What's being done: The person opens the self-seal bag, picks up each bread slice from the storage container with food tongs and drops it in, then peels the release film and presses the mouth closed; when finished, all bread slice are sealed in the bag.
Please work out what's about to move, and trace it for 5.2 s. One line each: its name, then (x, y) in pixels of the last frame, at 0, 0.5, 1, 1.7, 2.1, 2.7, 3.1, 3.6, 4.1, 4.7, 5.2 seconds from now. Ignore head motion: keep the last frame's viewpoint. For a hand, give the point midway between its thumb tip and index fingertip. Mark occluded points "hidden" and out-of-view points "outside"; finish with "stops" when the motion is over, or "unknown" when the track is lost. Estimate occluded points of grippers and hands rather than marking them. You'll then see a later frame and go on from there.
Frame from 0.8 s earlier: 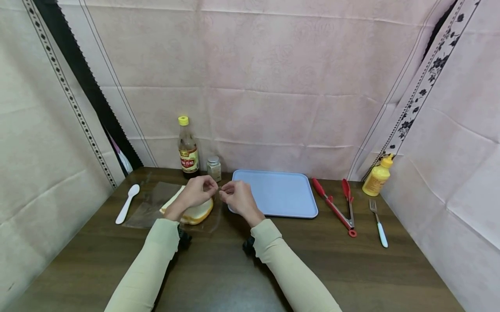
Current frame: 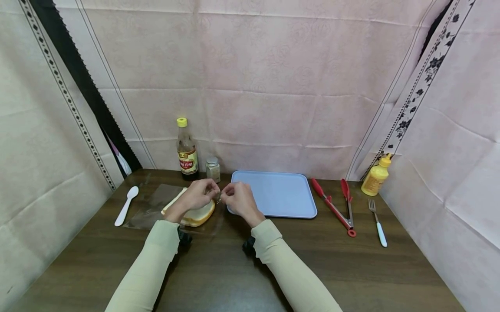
clear plastic bag with bread slices: (194, 213) (192, 213) (193, 214) (194, 213) (195, 213) (196, 214) (196, 213) (196, 210) (196, 211) (195, 202) (195, 197)
thin clear release film strip: hidden hidden hidden (233, 207) (238, 217) (251, 224) (260, 224) (267, 229) stops
left hand: (216, 192) (215, 191) (217, 193) (213, 191) (215, 192) (215, 193) (215, 193) (212, 176) (211, 188) (204, 179) (200, 172)
right hand: (220, 195) (218, 195) (219, 194) (239, 208) (253, 217) (277, 224) (290, 227) (296, 229) (289, 219) (231, 230) (213, 210)

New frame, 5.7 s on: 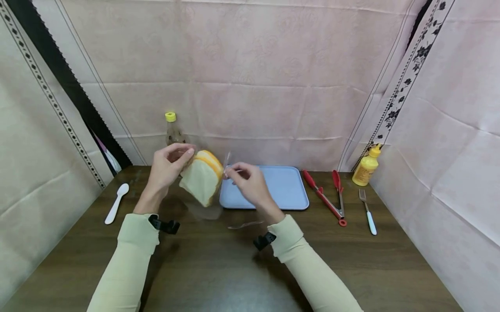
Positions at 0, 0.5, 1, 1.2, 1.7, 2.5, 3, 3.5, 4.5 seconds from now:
clear plastic bag with bread slices: (202, 178) (224, 177) (232, 186) (238, 187) (252, 190) (256, 192) (256, 194) (248, 194) (215, 189)
left hand: (192, 149) (199, 153) (199, 155) (206, 155) (217, 155) (213, 155) (213, 162) (209, 156) (180, 149)
right hand: (223, 172) (254, 152) (268, 153) (274, 152) (287, 150) (291, 150) (295, 156) (292, 164) (251, 165)

